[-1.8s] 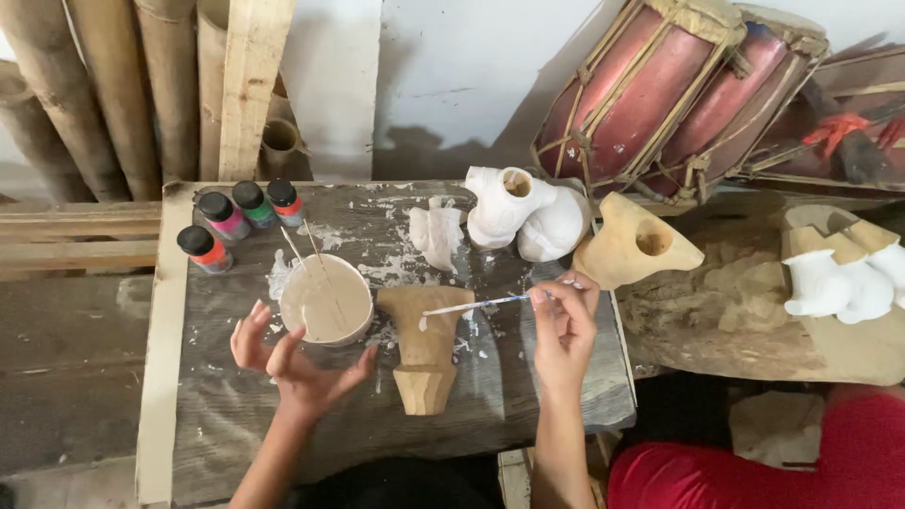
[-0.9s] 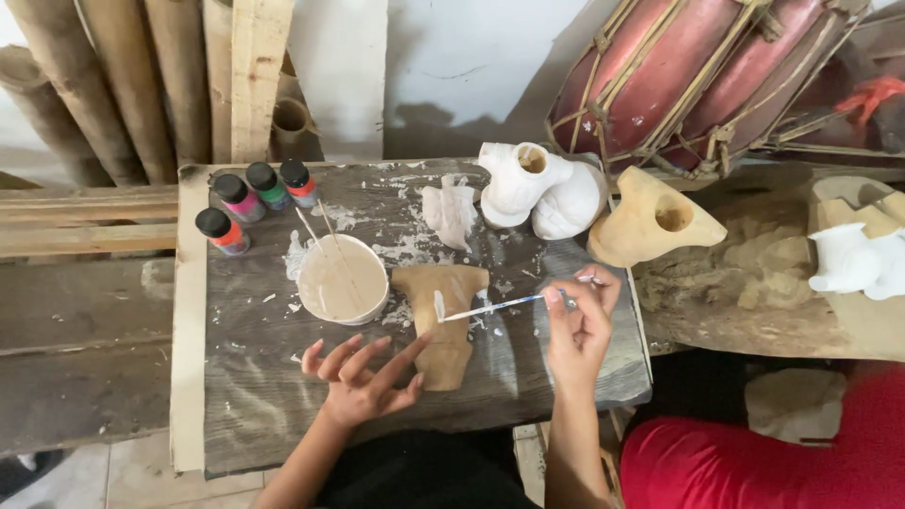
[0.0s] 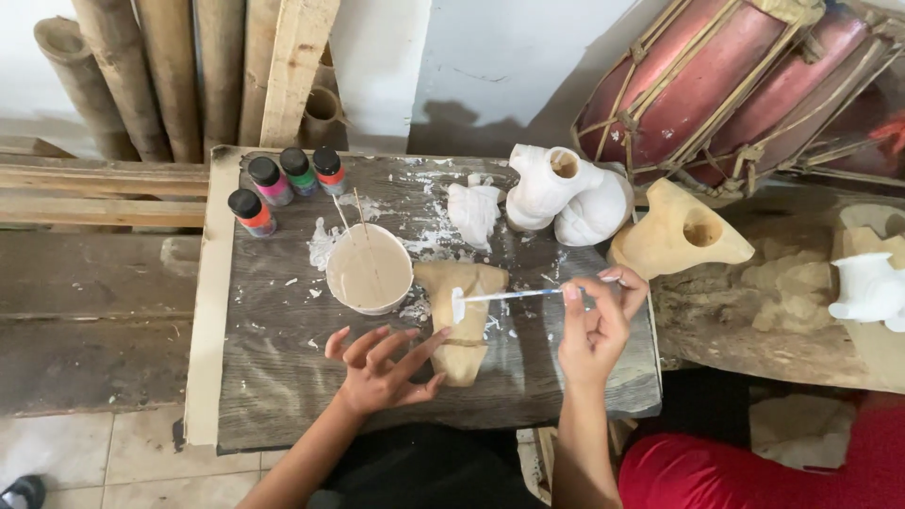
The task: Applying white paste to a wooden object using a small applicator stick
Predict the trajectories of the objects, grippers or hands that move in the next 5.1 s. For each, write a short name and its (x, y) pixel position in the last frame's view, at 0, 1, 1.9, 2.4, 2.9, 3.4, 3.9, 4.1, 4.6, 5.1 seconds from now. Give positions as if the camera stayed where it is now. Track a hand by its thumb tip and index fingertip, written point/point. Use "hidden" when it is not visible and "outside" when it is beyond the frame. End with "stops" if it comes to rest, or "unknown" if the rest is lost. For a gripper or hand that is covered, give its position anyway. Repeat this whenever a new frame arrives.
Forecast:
thin applicator stick: (515, 294) (519, 286) (522, 287) (522, 319) (521, 304) (514, 305) (512, 308) (512, 309) (518, 306) (519, 300)
white paste cup with sticks: (371, 270) (371, 270) (371, 270) (371, 270) (371, 270) (371, 270) (369, 258) (377, 226) (402, 212) (409, 201)
left hand: (442, 376)/(443, 339) (443, 372)/(439, 345) (440, 365)/(431, 341) (440, 371)/(442, 340) (465, 355)/(474, 326) (435, 310)/(382, 287) (396, 287)/(282, 215) (405, 256)/(291, 187) (427, 246)/(325, 171) (432, 273)/(330, 197)
right hand: (572, 287)/(569, 286) (581, 289)/(573, 288) (581, 296)/(576, 293) (569, 340)/(567, 333) (545, 309)/(533, 305) (556, 318)/(544, 316) (557, 327)/(541, 321) (557, 325)/(543, 320) (566, 319)/(551, 315) (571, 311)/(554, 306)

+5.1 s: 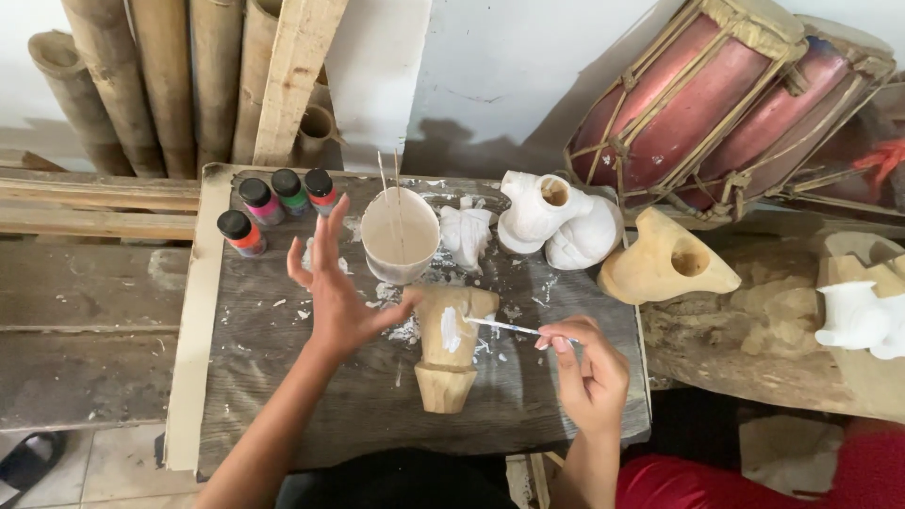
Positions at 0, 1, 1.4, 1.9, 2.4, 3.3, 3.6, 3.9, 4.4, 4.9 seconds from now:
thin applicator stick: (509, 327) (507, 327) (507, 314) (511, 311) (529, 310) (517, 302) (509, 293) (510, 290) (427, 217) (414, 222)
carved wooden torso with white paste patch: (450, 342) (445, 343) (442, 339) (439, 335) (442, 315) stops
left hand: (423, 296)/(323, 221) (444, 424)/(398, 313) (433, 415)/(421, 328) (442, 405)/(404, 369) (401, 368)/(391, 311) (384, 344)/(387, 285) (420, 335)/(412, 291) (418, 325)/(410, 291) (412, 330)/(406, 304) (411, 329)/(403, 305)
right hand: (560, 339)/(544, 333) (562, 330)/(544, 331) (563, 317)/(547, 316) (568, 315)/(553, 314) (593, 314)/(575, 314) (581, 300)/(565, 300) (567, 290)/(551, 290) (566, 280)/(550, 284) (436, 210)/(430, 207) (419, 220)/(416, 221)

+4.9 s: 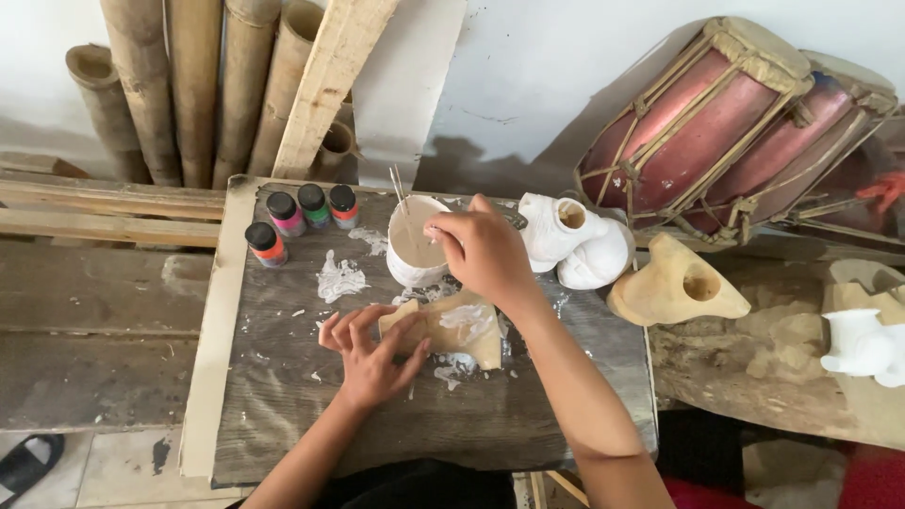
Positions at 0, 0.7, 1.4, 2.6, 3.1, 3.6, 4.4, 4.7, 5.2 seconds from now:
thin applicator stick: (433, 238) (486, 237) (512, 323) (535, 338) (533, 339) (535, 335) (503, 331) (540, 323) (531, 309)
right hand: (437, 236)/(434, 237) (547, 226)/(533, 226) (574, 324)/(562, 321) (594, 350)/(578, 346) (594, 352)/(578, 349) (593, 348)/(580, 349) (562, 334)/(546, 335) (604, 332)/(588, 333) (592, 312)/(576, 313)

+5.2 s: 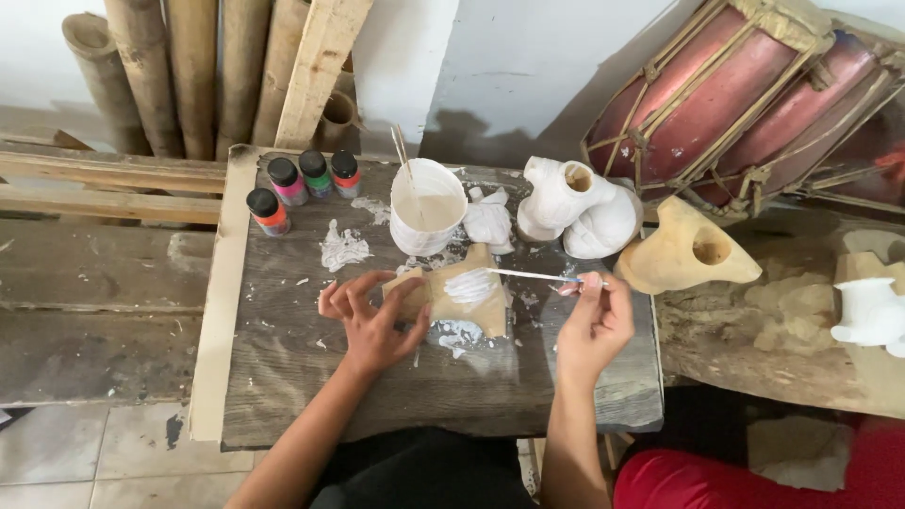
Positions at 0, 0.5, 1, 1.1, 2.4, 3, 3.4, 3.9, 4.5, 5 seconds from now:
thin applicator stick: (537, 276) (526, 278) (521, 282) (519, 289) (522, 305) (507, 296) (502, 292) (503, 282) (484, 287) (494, 280)
right hand: (599, 278)/(583, 279) (588, 281)/(572, 278) (588, 286)/(572, 284) (582, 292)/(567, 291) (589, 312)/(572, 309) (573, 295)/(557, 295) (557, 285)/(542, 287) (554, 274)/(537, 276) (533, 276)/(519, 281) (543, 272)/(527, 279)

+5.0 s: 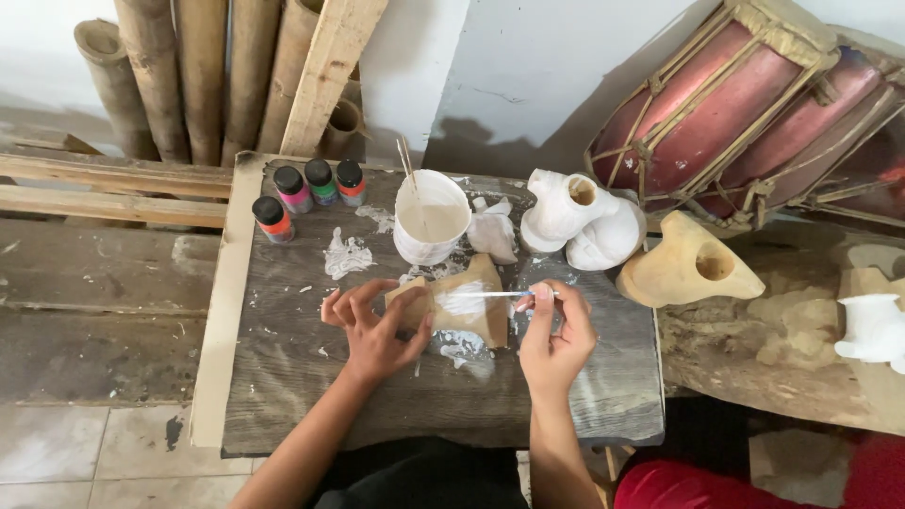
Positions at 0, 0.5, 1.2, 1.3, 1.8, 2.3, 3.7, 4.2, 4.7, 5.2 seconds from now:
thin applicator stick: (495, 294) (486, 301) (496, 282) (511, 268) (441, 204) (441, 209) (510, 309) (517, 316) (531, 323) (518, 329)
right hand: (544, 287)/(528, 293) (531, 292)/(518, 298) (546, 272)/(531, 279) (566, 261)/(544, 263) (456, 208)/(454, 207) (444, 216)/(448, 217) (577, 301)/(561, 304) (574, 316)/(556, 316) (590, 327)/(572, 324) (573, 334)/(553, 331)

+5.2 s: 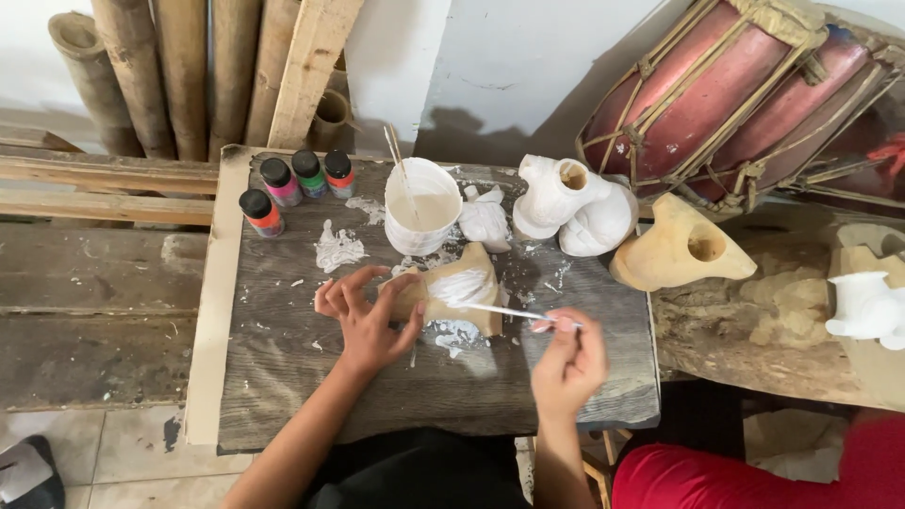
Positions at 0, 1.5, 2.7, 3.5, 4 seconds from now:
thin applicator stick: (515, 312) (472, 314) (482, 298) (470, 288) (467, 287)
right hand: (569, 316)/(549, 314) (512, 327)/(502, 320) (527, 299)/(512, 305) (510, 276)/(494, 289) (504, 271)/(489, 287)

